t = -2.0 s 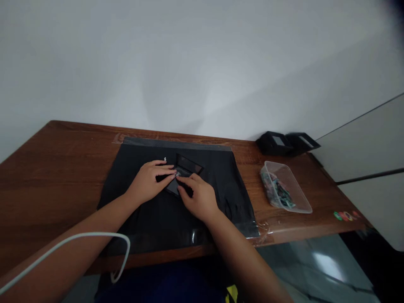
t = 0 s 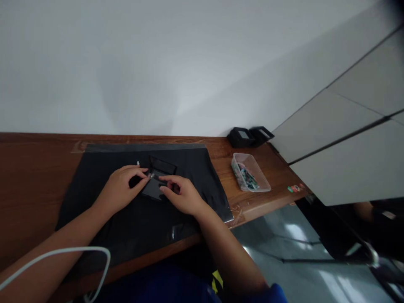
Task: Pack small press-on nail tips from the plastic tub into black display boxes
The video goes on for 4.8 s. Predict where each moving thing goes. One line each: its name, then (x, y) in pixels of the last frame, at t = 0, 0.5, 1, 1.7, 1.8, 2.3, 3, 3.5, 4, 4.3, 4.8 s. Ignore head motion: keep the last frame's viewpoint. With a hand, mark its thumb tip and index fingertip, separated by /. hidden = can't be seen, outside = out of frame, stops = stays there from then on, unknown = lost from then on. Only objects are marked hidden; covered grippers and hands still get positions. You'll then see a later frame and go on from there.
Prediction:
silver patterned nail tip: hidden hidden hidden (245, 166) (236, 166) (177, 180) (164, 183) (160, 181) (161, 177) (161, 179) (159, 180)
right hand: (159, 189)/(156, 180) (250, 173)/(242, 170) (243, 169)/(245, 172) (238, 163)/(241, 173) (231, 165)/(236, 174) (174, 182)/(186, 192) (164, 184)/(170, 189) (160, 182)/(159, 181) (161, 180)/(158, 174) (163, 180)/(159, 174) (163, 181)/(155, 178)

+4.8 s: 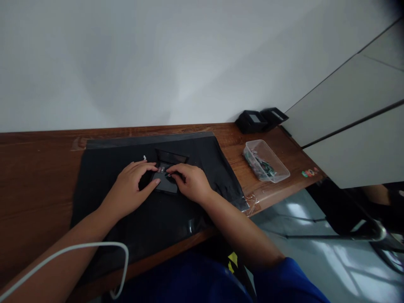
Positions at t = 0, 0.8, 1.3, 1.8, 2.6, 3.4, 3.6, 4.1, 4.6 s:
gray glitter nail tip: hidden hidden hidden hidden hidden hidden hidden (266, 158) (192, 181)
right hand: (173, 175)/(164, 173) (169, 174)/(167, 169) (163, 178)/(166, 170) (166, 176)/(163, 169) (163, 175)/(163, 164) (262, 160)/(261, 157) (255, 163)/(256, 160) (268, 158)/(267, 158) (199, 181)/(197, 183)

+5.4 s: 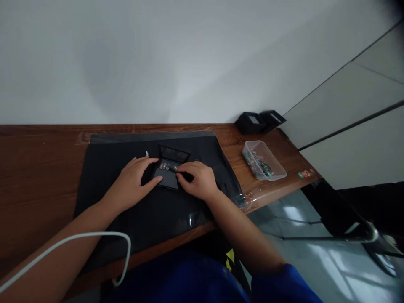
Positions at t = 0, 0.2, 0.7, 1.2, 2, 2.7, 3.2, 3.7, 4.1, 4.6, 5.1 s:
green nail tip: hidden hidden hidden hidden hidden hidden hidden hidden (264, 162) (210, 167) (176, 174)
right hand: (177, 173)/(174, 172) (174, 172)/(174, 171) (176, 172)/(171, 168) (167, 176)/(172, 172) (174, 172)/(169, 165) (268, 159)/(270, 157) (261, 163)/(264, 161) (261, 164)/(263, 162) (268, 158)/(269, 158) (212, 166)/(207, 166) (176, 175)/(175, 174)

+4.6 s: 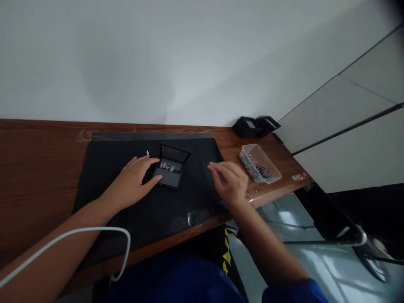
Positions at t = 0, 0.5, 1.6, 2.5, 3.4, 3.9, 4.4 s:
green nail tip: (209, 167) (176, 173) (184, 178) (178, 172) stops
right hand: (212, 166)/(207, 166) (176, 174)/(175, 173) (184, 177)/(184, 179) (181, 174)/(177, 172) (181, 172)/(175, 170) (175, 173)/(174, 173) (173, 175)/(174, 175)

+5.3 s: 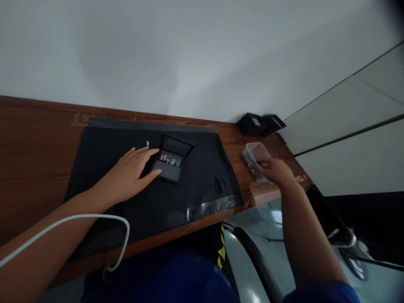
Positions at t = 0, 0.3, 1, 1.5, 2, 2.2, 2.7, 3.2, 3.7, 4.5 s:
green nail tip: hidden (262, 164) (175, 168) (167, 168) (158, 164) (157, 162) (156, 165) (157, 165) hidden hidden
shiny silver nail tip: hidden hidden hidden hidden hidden hidden hidden (264, 163) (218, 163) (169, 166)
left hand: (161, 169)/(159, 151) (161, 170)/(160, 151) (162, 169)/(158, 158) (169, 173)/(172, 161) (163, 168)/(163, 160) (161, 165)/(159, 160) (160, 169)/(160, 162) (160, 170)/(159, 162) (164, 173)/(165, 158) (168, 174)/(174, 161)
right hand: (255, 164)/(256, 162) (262, 164)/(262, 164) (175, 169)/(169, 165) (166, 170)/(166, 155) (210, 161)/(208, 156) (266, 152)/(267, 149) (260, 167)/(264, 165) (265, 165)/(267, 168) (218, 166)/(220, 171) (166, 169)/(169, 177)

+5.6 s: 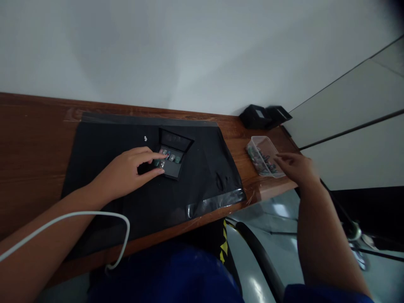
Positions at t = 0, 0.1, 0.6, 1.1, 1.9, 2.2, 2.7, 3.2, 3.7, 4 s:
teal nail tip: hidden hidden hidden (257, 157) (171, 169) (168, 168) (167, 164) (164, 163) (175, 202) (175, 202)
pale gray nail tip: hidden hidden hidden hidden hidden (172, 167) (177, 162) (198, 158) (194, 154) (194, 154)
dark glossy nail tip: hidden hidden hidden hidden hidden hidden (179, 161) (201, 160) (199, 163) (198, 163)
left hand: (164, 169)/(165, 158) (162, 166)/(163, 157) (159, 161)/(161, 157) (162, 165)/(163, 162) (166, 174)/(174, 160) (166, 171)/(169, 165) (164, 164)/(160, 166) (164, 164)/(164, 164) (171, 165)/(175, 161) (169, 165)/(173, 164)
right hand: (275, 158)/(276, 157) (269, 159)/(270, 159) (266, 159)/(267, 160) (258, 157)/(257, 163) (167, 176)/(174, 179) (168, 174)/(173, 177) (175, 164)/(180, 167) (200, 159)/(201, 164) (199, 162)/(201, 167) (198, 164)/(200, 168)

